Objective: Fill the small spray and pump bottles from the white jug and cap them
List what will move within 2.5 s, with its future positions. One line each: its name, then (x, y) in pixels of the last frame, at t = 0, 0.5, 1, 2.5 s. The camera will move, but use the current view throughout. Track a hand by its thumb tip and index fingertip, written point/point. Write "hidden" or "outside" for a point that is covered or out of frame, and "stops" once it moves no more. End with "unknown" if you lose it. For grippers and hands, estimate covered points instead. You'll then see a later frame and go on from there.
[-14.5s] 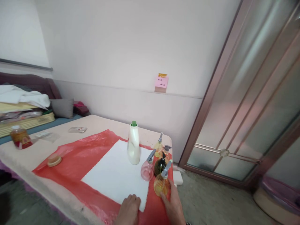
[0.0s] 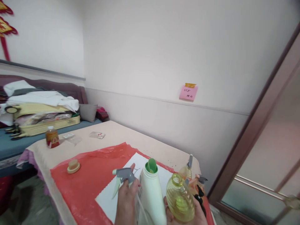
white detergent jug: (152, 197) (159, 203) (149, 210) (149, 210)
yellow ribbed spray bottle: (180, 199) (187, 197) (194, 194) (168, 173)
grey and green trigger spray head: (125, 176) (145, 177) (122, 173) (105, 167)
left hand: (137, 179)/(139, 184) (157, 192)/(155, 188) (131, 179)/(137, 179) (113, 168)/(115, 174)

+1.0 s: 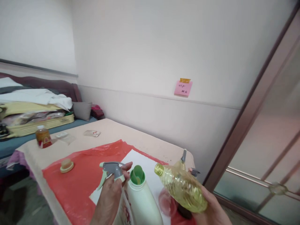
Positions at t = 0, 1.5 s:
yellow ribbed spray bottle: (183, 187) (156, 169)
grey and green trigger spray head: (112, 171) (94, 165)
left hand: (121, 176)/(128, 176) (102, 167)/(105, 172)
right hand: (197, 180)/(184, 171) (159, 174)/(166, 150)

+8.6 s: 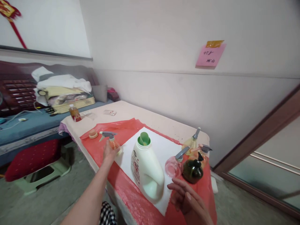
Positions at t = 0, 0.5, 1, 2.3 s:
white detergent jug: (147, 169) (147, 169) (147, 168) (150, 157)
right hand: (185, 190)/(175, 179) (174, 188)/(170, 180) (154, 189)/(155, 181) (176, 158)/(179, 154)

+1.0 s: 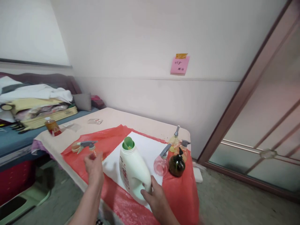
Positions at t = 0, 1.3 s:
white detergent jug: (134, 172) (134, 160)
right hand: (143, 192)/(143, 183) (160, 157)/(163, 153)

